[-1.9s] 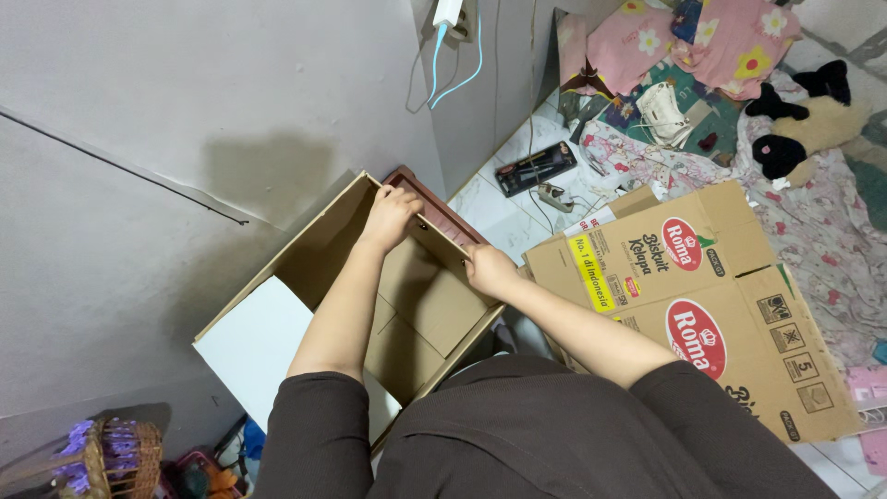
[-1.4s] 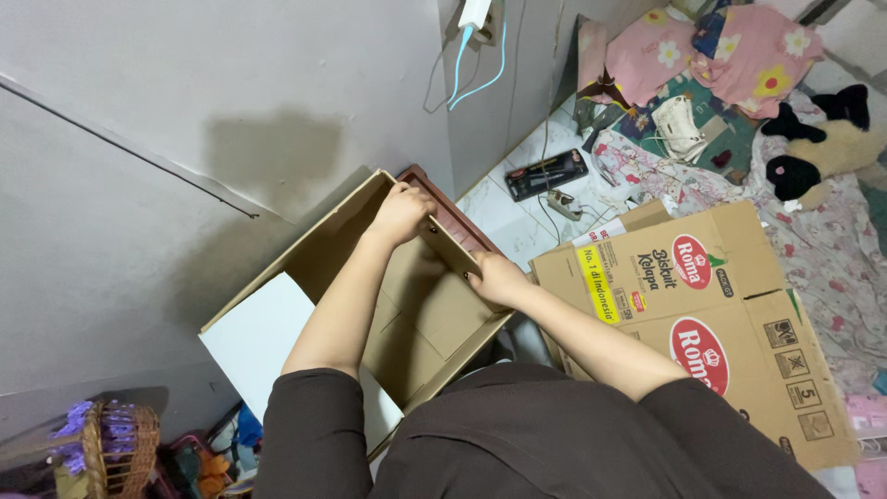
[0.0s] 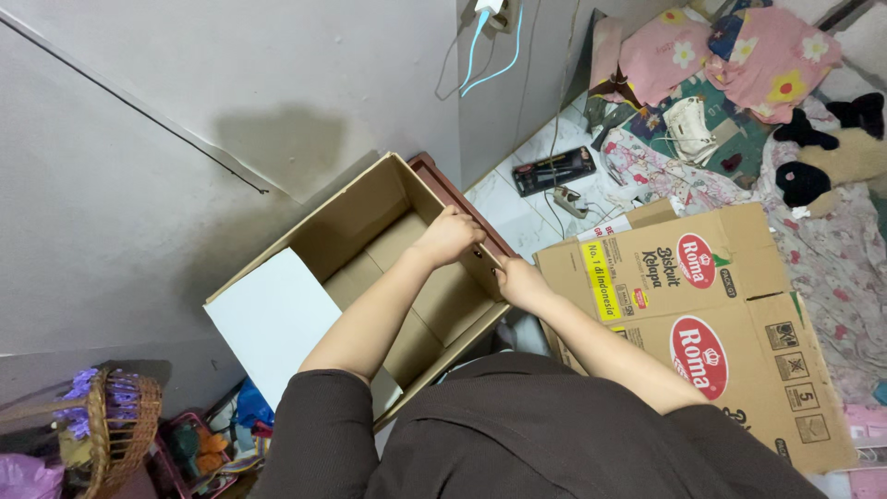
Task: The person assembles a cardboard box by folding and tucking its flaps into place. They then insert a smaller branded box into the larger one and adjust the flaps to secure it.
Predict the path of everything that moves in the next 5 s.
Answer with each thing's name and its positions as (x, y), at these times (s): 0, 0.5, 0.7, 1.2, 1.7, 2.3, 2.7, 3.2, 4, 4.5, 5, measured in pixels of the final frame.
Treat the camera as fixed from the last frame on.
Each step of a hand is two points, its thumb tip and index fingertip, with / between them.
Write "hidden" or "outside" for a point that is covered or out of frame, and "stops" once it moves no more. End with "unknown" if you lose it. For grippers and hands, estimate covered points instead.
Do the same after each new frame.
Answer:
large open cardboard box: (363, 284) (372, 287) (376, 289) (386, 306) (397, 289) (374, 324) (360, 341) (375, 314) (365, 297) (358, 319) (372, 328)
left hand: (470, 246)/(472, 247) (461, 227)/(466, 229) (463, 230)/(468, 230) (410, 312)/(383, 278) (397, 367)/(358, 348) (371, 440)/(316, 435) (338, 457)/(309, 449) (339, 437)/(337, 433) (342, 419)/(326, 408) (344, 437)/(323, 431) (369, 423)/(362, 415)
right hand: (499, 272)/(497, 268) (488, 262)/(494, 256) (491, 259)/(495, 255) (472, 277)/(454, 247) (428, 343)/(408, 325) (383, 354)/(376, 342) (338, 428)/(300, 423) (326, 399)/(290, 420) (313, 397)/(306, 403) (314, 412)/(304, 418) (322, 395)/(292, 412)

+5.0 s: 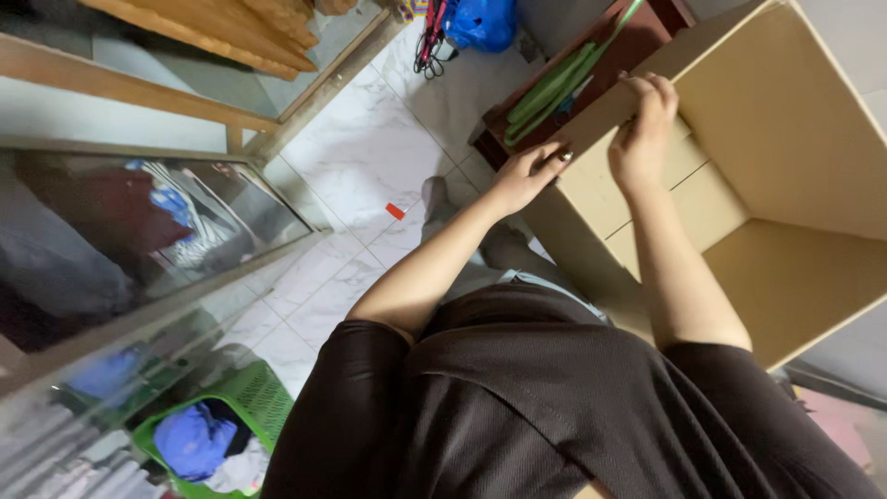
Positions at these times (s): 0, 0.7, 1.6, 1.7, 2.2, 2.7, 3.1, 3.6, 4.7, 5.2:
large open cardboard box: (721, 187) (677, 140) (675, 145) (675, 148) (676, 147) (671, 135) (686, 159) (691, 161) (696, 154) (691, 160)
green fabric strap: (557, 86) (552, 83) (542, 94) (536, 93) (531, 100) (533, 98) (542, 89) hidden hidden hidden
left hand: (557, 163)/(555, 146) (501, 136)/(511, 122) (503, 121)/(510, 111) (502, 117)/(505, 109) (492, 121)/(492, 108) (502, 133)/(513, 125) (509, 121)/(519, 118) (500, 103)/(512, 100) (495, 76)/(510, 76) (492, 77)/(509, 81)
right hand: (635, 118)/(627, 80) (523, 122)/(537, 101) (498, 136)/(513, 110) (501, 135)/(508, 115) (478, 156)/(482, 129) (487, 134)/(493, 106) (539, 128)/(546, 90) (552, 129)/(562, 100) (572, 126)/(587, 93) (568, 127)/(582, 94)

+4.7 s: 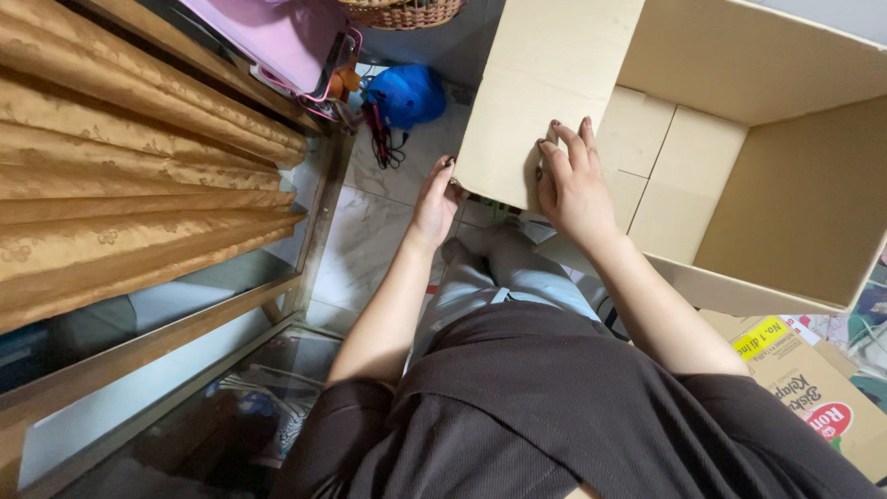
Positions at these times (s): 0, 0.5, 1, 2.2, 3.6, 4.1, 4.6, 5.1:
large open cardboard box: (686, 141) (682, 146) (680, 150) (707, 185) (718, 187) (760, 187) (751, 187) (729, 187)
left hand: (448, 167)/(460, 158) (445, 167)/(461, 160) (443, 169)/(460, 160) (557, 214)/(564, 159) (737, 330)/(750, 304) (743, 278)/(753, 249) (749, 271)/(773, 213) (733, 266)/(776, 230)
right hand: (548, 178)/(545, 144) (545, 180)/(540, 147) (539, 177)/(539, 146) (594, 263)/(600, 245) outside (822, 320)/(859, 310) (749, 323)/(807, 292) (782, 303)/(853, 291)

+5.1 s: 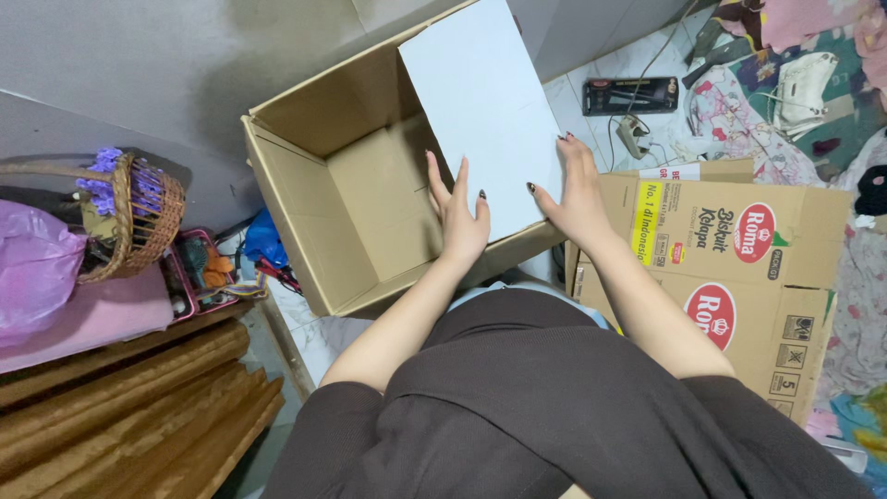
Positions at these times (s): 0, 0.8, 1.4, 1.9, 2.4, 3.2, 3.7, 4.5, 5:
large open cardboard box: (409, 164) (394, 164) (381, 169) (375, 167) (377, 172) (376, 173) (378, 180) (379, 172) (393, 169)
left hand: (479, 200)/(467, 157) (497, 138)/(462, 107) (493, 76)/(450, 69) (483, 84)/(459, 70) (492, 96)/(458, 85) (493, 103)/(468, 88) (489, 106)/(470, 91) (499, 111)/(479, 94) (495, 77)/(464, 55)
right hand: (538, 190)/(561, 141) (512, 189)/(532, 150) (518, 174)/(518, 157) (522, 174)/(518, 164) (521, 170)/(523, 172) (521, 172)/(522, 175) (521, 175)/(522, 178) (527, 176)/(525, 167) (529, 156)/(528, 151)

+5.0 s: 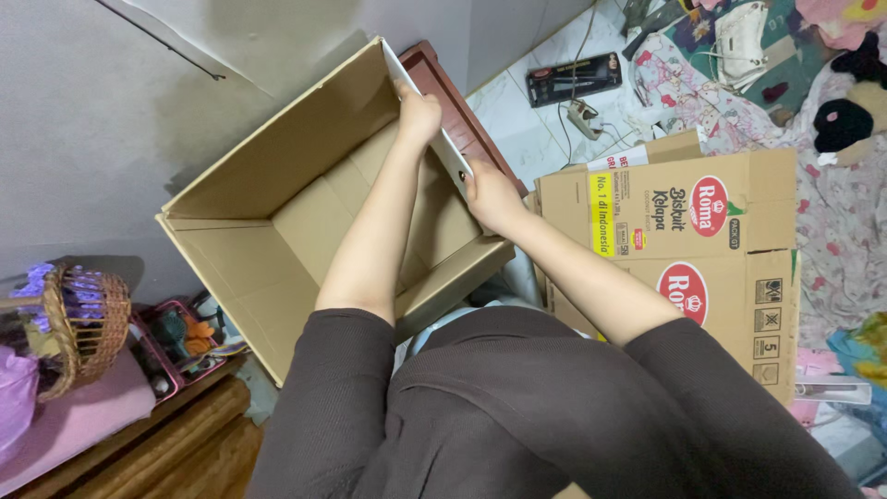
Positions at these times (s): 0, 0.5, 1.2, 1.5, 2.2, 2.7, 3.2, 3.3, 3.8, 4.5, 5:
large open cardboard box: (340, 208) (340, 204) (351, 193) (345, 204) (333, 228) (334, 226) (337, 252) (332, 257) (312, 279) (316, 267) (325, 254)
left hand: (428, 94)/(394, 76) (453, 115)/(409, 99) (490, 143)/(449, 122) (481, 188)/(463, 162) (366, 330)/(355, 324) (357, 331)/(345, 330) (330, 358)/(320, 343) (315, 365)/(307, 351) (232, 400)/(224, 375) (338, 338)/(278, 309) (333, 335)/(297, 295)
right hand: (467, 177)/(466, 170) (487, 193)/(478, 175) (506, 195)/(496, 172) (504, 194)/(494, 170) (497, 195)/(484, 169) (518, 216)/(518, 200) (524, 228)/(521, 231) (526, 231)/(521, 233) (558, 200)/(536, 194) (411, 285)/(377, 238) (426, 269)/(383, 229)

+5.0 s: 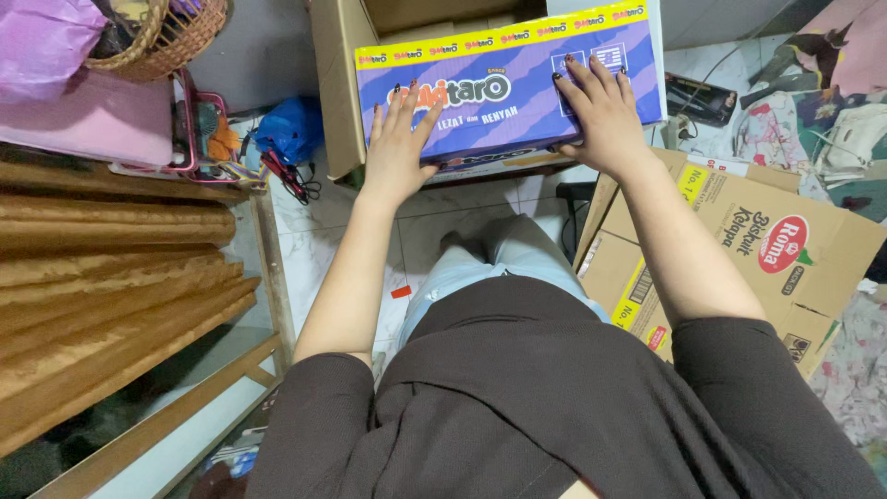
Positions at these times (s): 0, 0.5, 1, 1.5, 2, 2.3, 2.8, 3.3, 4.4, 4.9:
left hand: (435, 171)/(440, 102) (432, 172)/(437, 111) (430, 171)/(437, 119) (430, 170)/(440, 135) (429, 171)/(434, 159) (430, 171)/(434, 158) (483, 153)/(482, 144) (480, 151)/(480, 148) (483, 153)/(490, 140) (501, 156)/(506, 141)
right hand: (563, 150)/(561, 79) (560, 150)/(554, 88) (561, 148)/(550, 97) (560, 147)/(546, 114) (565, 150)/(553, 136) (564, 150)/(554, 136) (499, 154)/(499, 141) (500, 153)/(508, 144) (565, 143)/(576, 130) (528, 153)/(532, 138)

